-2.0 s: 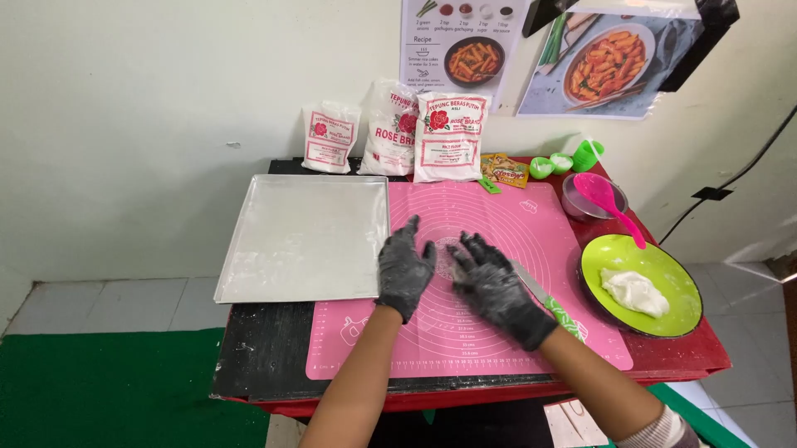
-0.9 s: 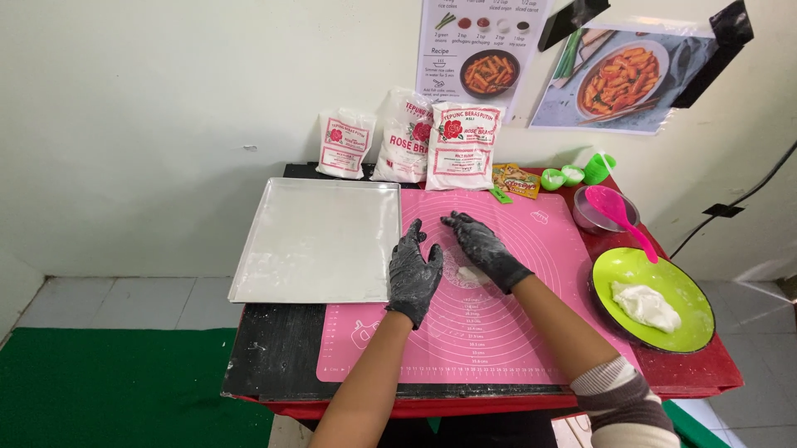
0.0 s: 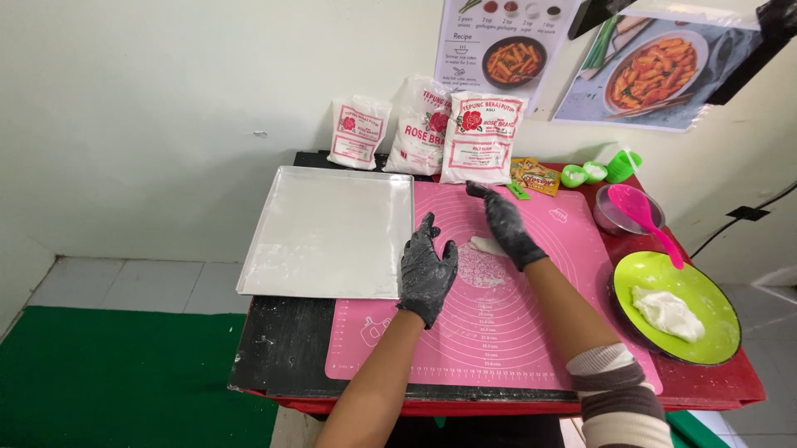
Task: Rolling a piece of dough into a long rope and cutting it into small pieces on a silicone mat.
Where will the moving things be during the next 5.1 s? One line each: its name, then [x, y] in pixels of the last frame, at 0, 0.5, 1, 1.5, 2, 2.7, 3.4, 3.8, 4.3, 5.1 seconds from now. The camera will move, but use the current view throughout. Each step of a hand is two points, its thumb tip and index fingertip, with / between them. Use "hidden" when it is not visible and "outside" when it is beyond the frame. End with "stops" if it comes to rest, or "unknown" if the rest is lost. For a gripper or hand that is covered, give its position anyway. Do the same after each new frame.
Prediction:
white dough rope: [488, 246] [483, 261] [478, 274] hidden hidden [471, 270] [502, 279] [523, 285] [465, 267] [521, 283]
right hand: [464, 213]/[462, 182] [470, 269]/[459, 242] [452, 222]/[462, 190] [453, 305]/[455, 264] [450, 257]/[450, 218] [449, 225]/[462, 197] [466, 317]/[461, 278] [447, 281]/[449, 241] [439, 224]/[450, 199] [447, 290]/[448, 258]

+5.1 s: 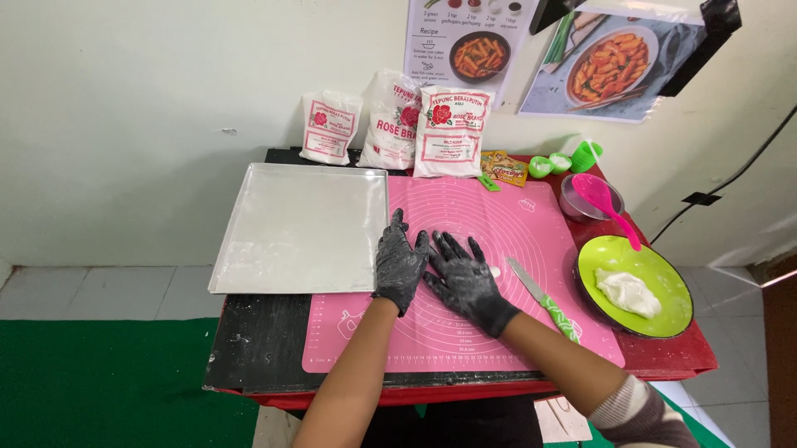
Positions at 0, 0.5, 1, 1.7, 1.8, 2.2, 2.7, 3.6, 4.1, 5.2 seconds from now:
white dough rope: [493, 271] [474, 310] [457, 296] [435, 277] [436, 283] [442, 292] [450, 305] [442, 289] [449, 293] hidden
left hand: [426, 236]/[402, 216] [424, 234]/[400, 215] [425, 233]/[403, 217] [416, 222]/[390, 209] [416, 222]/[392, 209] [415, 226]/[389, 210] [415, 225]/[390, 210] [425, 234]/[399, 206] [501, 357]/[472, 299] [465, 281]/[453, 240]
right hand: [423, 281]/[422, 250] [467, 313]/[451, 286] [441, 302]/[434, 262] [415, 296]/[406, 218] [412, 269]/[410, 227] [442, 317]/[434, 277] [428, 311]/[435, 264] [430, 272]/[425, 246] [478, 320]/[464, 285] [450, 256]/[443, 235]

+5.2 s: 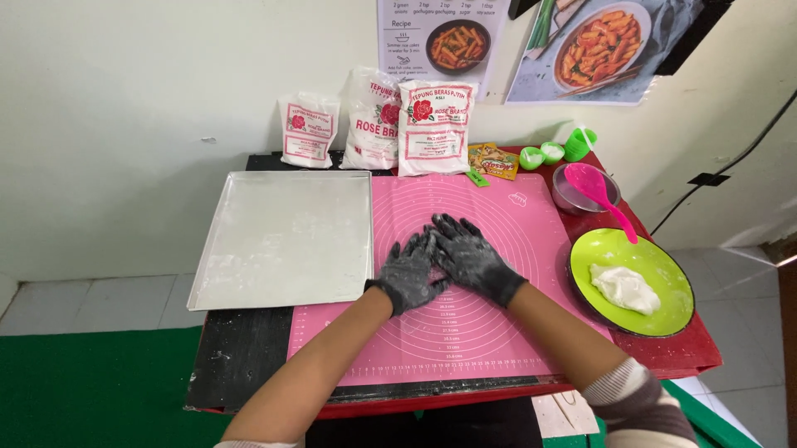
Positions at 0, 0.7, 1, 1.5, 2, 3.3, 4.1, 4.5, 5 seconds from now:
left hand: [450, 284]/[437, 241] [470, 328]/[447, 259] [465, 281]/[449, 223] [460, 269]/[452, 213] [466, 348]/[448, 281] [456, 294]/[443, 235] [459, 269]/[439, 220] [443, 235]/[432, 200] [465, 333]/[455, 264]
right hand: [434, 257]/[427, 236] [443, 303]/[443, 263] [426, 242]/[427, 217] [423, 237]/[421, 214] [449, 327]/[449, 274] [436, 269]/[437, 239] [436, 260]/[430, 233] [425, 220]/[420, 203] [445, 300]/[446, 256]

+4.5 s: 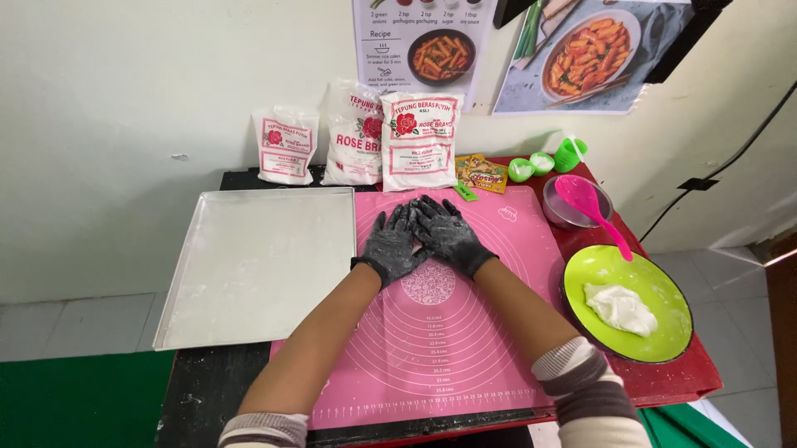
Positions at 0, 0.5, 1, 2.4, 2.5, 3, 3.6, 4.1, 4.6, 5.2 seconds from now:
white dough rope: hidden hidden hidden hidden hidden hidden [441, 281] [432, 285] [413, 250] [431, 295]
left hand: [431, 253]/[419, 215] [456, 364]/[444, 289] [453, 347]/[436, 272] [449, 356]/[435, 293] [453, 341]/[433, 277] [424, 251]/[406, 215] [442, 353]/[439, 288] [450, 336]/[426, 272] [426, 257]/[407, 219] [442, 372]/[431, 305]
right hand: [413, 236]/[407, 218] [434, 327]/[434, 279] [429, 310]/[430, 269] [442, 325]/[433, 282] [433, 304]/[427, 267] [411, 249]/[407, 216] [443, 324]/[433, 279] [424, 320]/[422, 271] [413, 244]/[403, 226] [450, 342]/[431, 300]

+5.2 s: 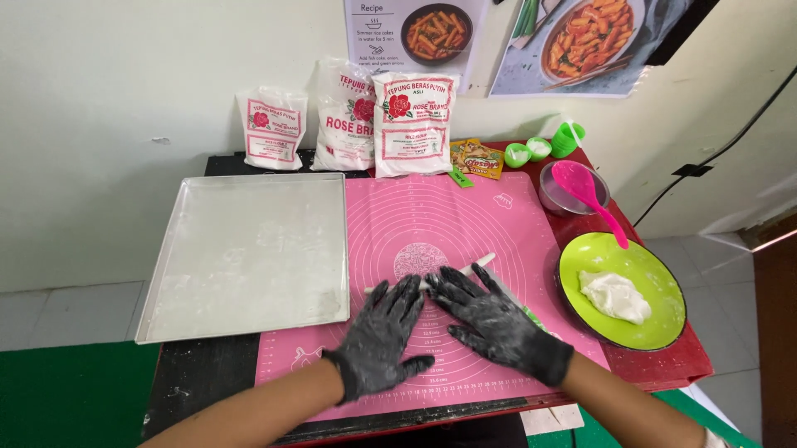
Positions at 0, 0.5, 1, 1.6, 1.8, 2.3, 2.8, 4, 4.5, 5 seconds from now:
white dough rope: [426, 284] [424, 266] [416, 242] [429, 287] [424, 289] [408, 255] [419, 287] [434, 290] stops
left hand: [437, 361]/[427, 294] [463, 321]/[428, 256] [431, 261]/[414, 214] [443, 380]/[439, 314] [423, 357]/[407, 291] [423, 278]/[390, 229] [431, 347]/[418, 282] [389, 340]/[377, 286] [379, 334]/[377, 277] [384, 328]/[379, 272]
right hand: [446, 331]/[426, 289] [427, 262]/[416, 238] [411, 230]/[404, 212] [469, 292]/[450, 265] [433, 292]/[417, 259] [389, 226]/[381, 208] [418, 291]/[401, 257] [518, 307]/[522, 279] [533, 329]/[531, 299] [534, 331]/[535, 298]

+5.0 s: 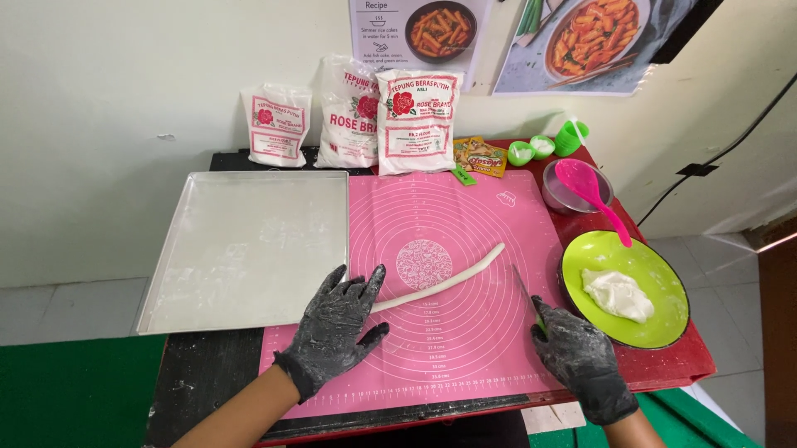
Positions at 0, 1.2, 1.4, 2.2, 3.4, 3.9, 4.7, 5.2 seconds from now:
green-handled knife: [536, 312] [536, 278] [535, 281] [536, 281] [522, 292] [521, 293] stops
left hand: [388, 324]/[383, 269] [388, 307]/[389, 257] [389, 307]/[390, 259] stops
right hand: [536, 329]/[538, 296] [541, 289]/[538, 263] [539, 292]/[536, 269] [538, 294]/[539, 267] [531, 309]/[531, 275] [530, 312]/[528, 278] [530, 311]/[526, 278] [526, 316]/[520, 282]

